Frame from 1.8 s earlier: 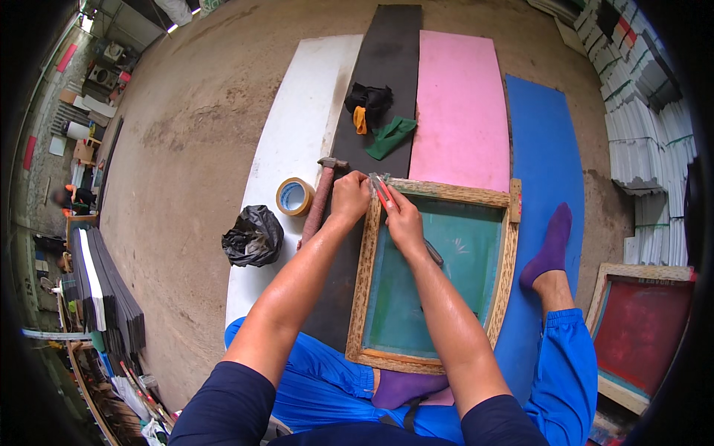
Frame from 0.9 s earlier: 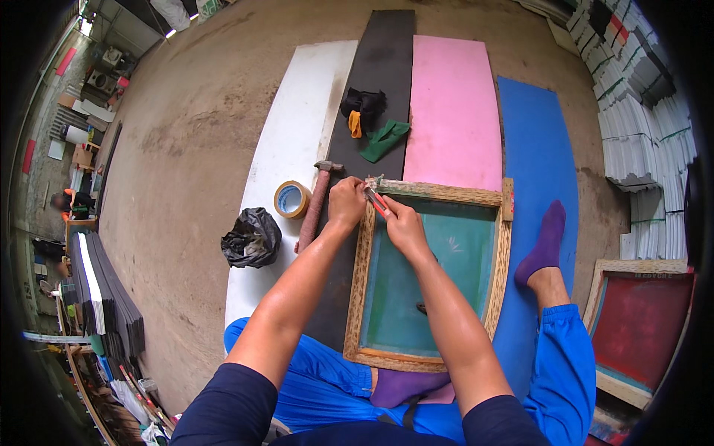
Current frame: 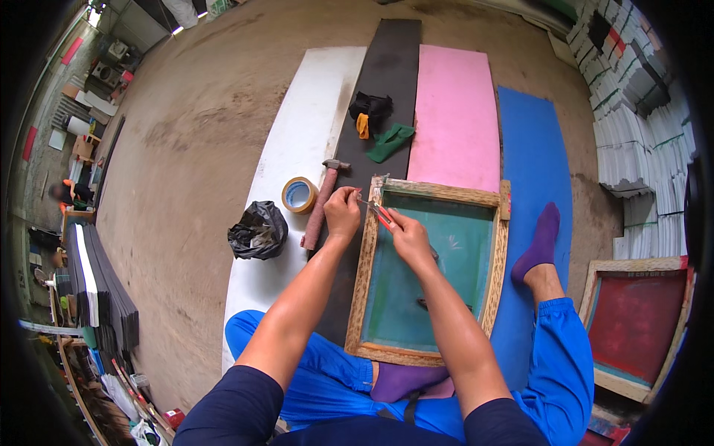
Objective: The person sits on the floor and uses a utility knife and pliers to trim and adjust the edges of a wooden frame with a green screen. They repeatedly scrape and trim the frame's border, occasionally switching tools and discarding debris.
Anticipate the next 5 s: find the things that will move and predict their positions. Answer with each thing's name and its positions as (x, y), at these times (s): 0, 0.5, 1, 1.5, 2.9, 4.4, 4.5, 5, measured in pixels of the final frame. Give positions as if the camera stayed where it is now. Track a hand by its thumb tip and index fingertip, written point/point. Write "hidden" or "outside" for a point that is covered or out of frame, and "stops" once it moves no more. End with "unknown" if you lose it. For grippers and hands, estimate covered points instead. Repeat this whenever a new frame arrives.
red utility knife: (384, 216) (369, 230) (309, 234) (283, 230) (282, 221) (404, 209) (399, 209) (396, 210)
strip of old tape: (361, 201) (291, 225) (258, 222) (272, 241) (274, 244) hidden hidden hidden
left hand: (354, 192)/(355, 191) (276, 216)/(275, 214) (250, 219)/(254, 225) (269, 236)/(276, 243) (268, 239)/(274, 241) (379, 198)/(374, 195) (376, 198)/(372, 195) (371, 190)/(366, 194)
right hand: (392, 221)/(390, 207) (377, 236)/(376, 221) (308, 250)/(313, 242) (270, 245)/(276, 237) (271, 241)/(275, 236) (403, 218)/(401, 220) (397, 217)/(396, 219) (394, 218)/(394, 219)

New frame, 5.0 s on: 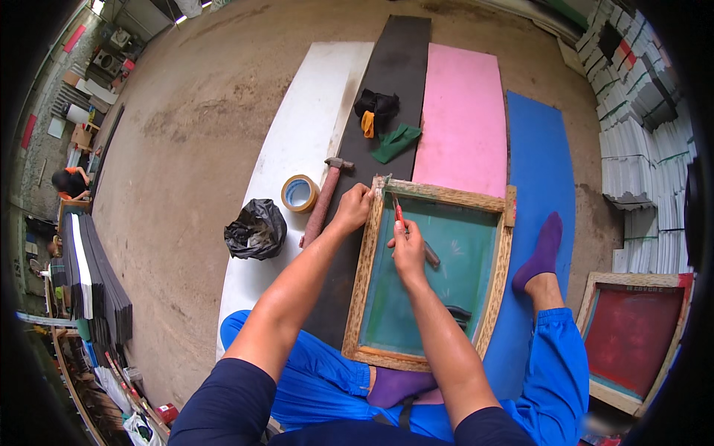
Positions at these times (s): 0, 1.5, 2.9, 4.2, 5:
red utility knife: (398, 213) (391, 218) (406, 216) (453, 178) (453, 178)
left hand: (373, 191)/(368, 195) (364, 190)/(358, 190) (382, 191)/(367, 198) (371, 212)/(371, 203) (381, 206)/(377, 200)
right hand: (396, 221)/(395, 222) (393, 226)/(394, 227) (415, 218)/(411, 217) (378, 201)/(386, 192) (388, 189)/(392, 192)

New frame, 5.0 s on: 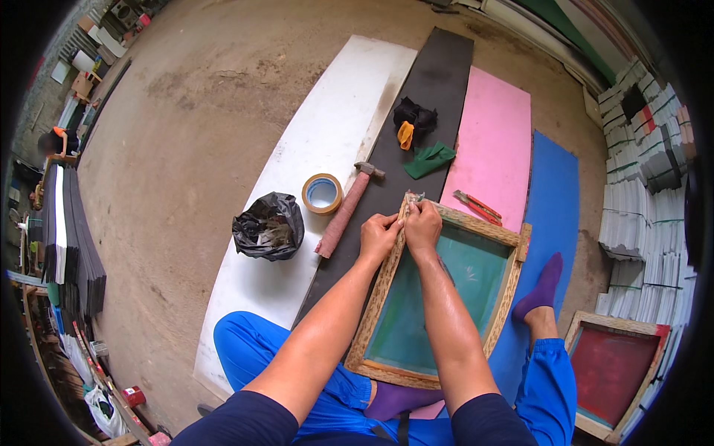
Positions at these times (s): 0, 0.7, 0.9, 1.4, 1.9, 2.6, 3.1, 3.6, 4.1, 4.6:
crumpled tape scrap: hidden hidden hidden hidden hidden (415, 203) (420, 216) (414, 205) (270, 234) hidden
left hand: (403, 221)/(398, 213) (399, 218)/(398, 210) (401, 215)/(399, 208) (402, 215)/(399, 209) (403, 214)/(401, 208) (399, 215)/(397, 208) (398, 214)/(397, 208) (400, 215)/(398, 208) (274, 236)/(249, 238) (255, 246)/(245, 240)
right hand: (413, 204)/(415, 208) (406, 204)/(414, 202) (407, 207)/(414, 202) (410, 204)/(418, 208) (409, 194)/(419, 199) (409, 205)/(421, 209) (429, 212)/(429, 220) (415, 206)/(411, 209) (280, 229)/(280, 225) (291, 228)/(295, 229)

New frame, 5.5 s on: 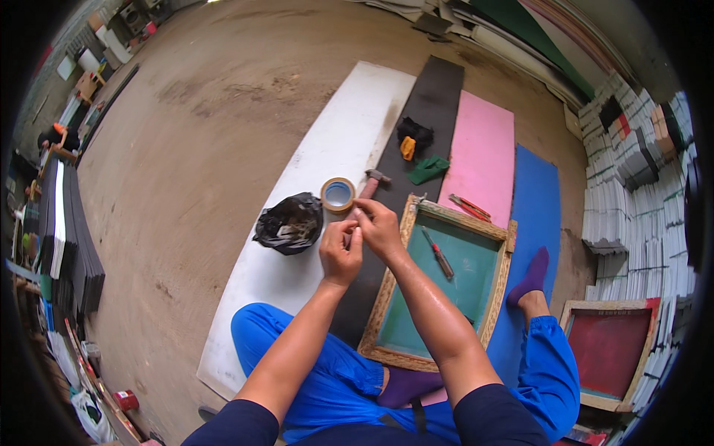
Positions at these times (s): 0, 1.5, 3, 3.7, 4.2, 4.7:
red utility knife: (471, 207) (428, 220) (414, 218) (407, 220) (356, 230) (353, 235)
left hand: (357, 229)/(354, 223) (410, 204)/(411, 203) (410, 201)/(409, 200) (389, 187)/(387, 185) (287, 220)/(286, 216) (292, 214)/(291, 209)
right hand: (358, 211)/(356, 202) (423, 228)/(427, 220) (409, 227)/(418, 213) (401, 232)/(411, 215) (356, 238)/(361, 219) (354, 248)/(359, 228)

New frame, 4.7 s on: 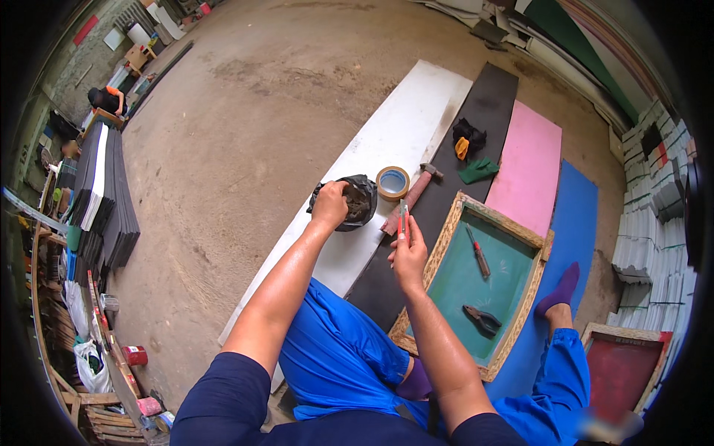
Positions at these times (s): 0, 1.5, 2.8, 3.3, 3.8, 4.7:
red utility knife: (404, 221) (499, 237) (507, 184) (511, 190) stops
red-handled screwdriver: (477, 252) (477, 252) (477, 252) (466, 241) (453, 229) (446, 222)
left hand: (346, 194)/(345, 190) (473, 232)/(477, 209) (430, 281)/(423, 257) (418, 267)/(412, 243) (430, 258)/(418, 231) (431, 257)/(424, 232)
right hand: (402, 233)/(409, 216) (494, 246)/(488, 248) (512, 194)/(516, 192) (462, 256)/(472, 251) (457, 244)/(459, 232) (457, 247)/(454, 233)

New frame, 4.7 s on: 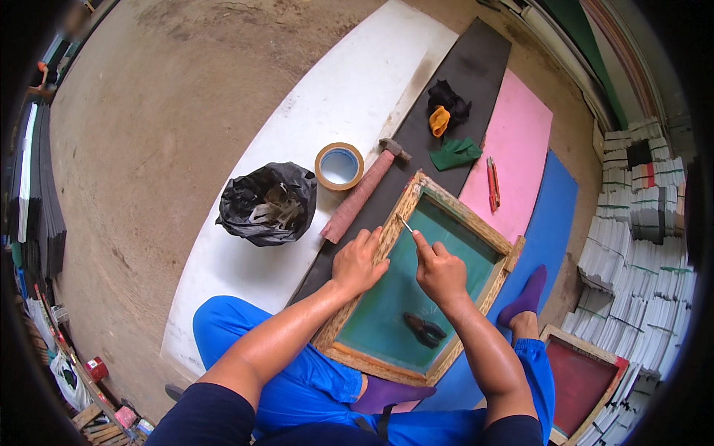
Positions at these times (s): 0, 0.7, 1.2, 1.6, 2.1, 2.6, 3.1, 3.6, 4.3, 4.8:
red-handled screwdriver: (412, 231) (472, 259) (444, 237) (480, 212) (470, 209) (468, 211) (486, 239) (454, 252) (428, 232) (433, 225)
left hand: (387, 262)/(379, 228) (379, 269)/(373, 234) (363, 283)/(362, 245) (370, 284)/(376, 244) (364, 258)/(371, 239) (365, 268)/(374, 248) (386, 266)/(386, 235) (377, 259)/(380, 235) (361, 270)/(373, 244) (362, 264)/(374, 237)
right hand: (421, 253)/(418, 235) (467, 263)/(476, 259) (436, 241)/(447, 234) (470, 221)/(485, 208) (463, 222)/(472, 209) (461, 225)/(471, 214) (478, 242)/(487, 240) (450, 259)/(455, 251) (426, 254)/(426, 236) (432, 246)/(431, 228)

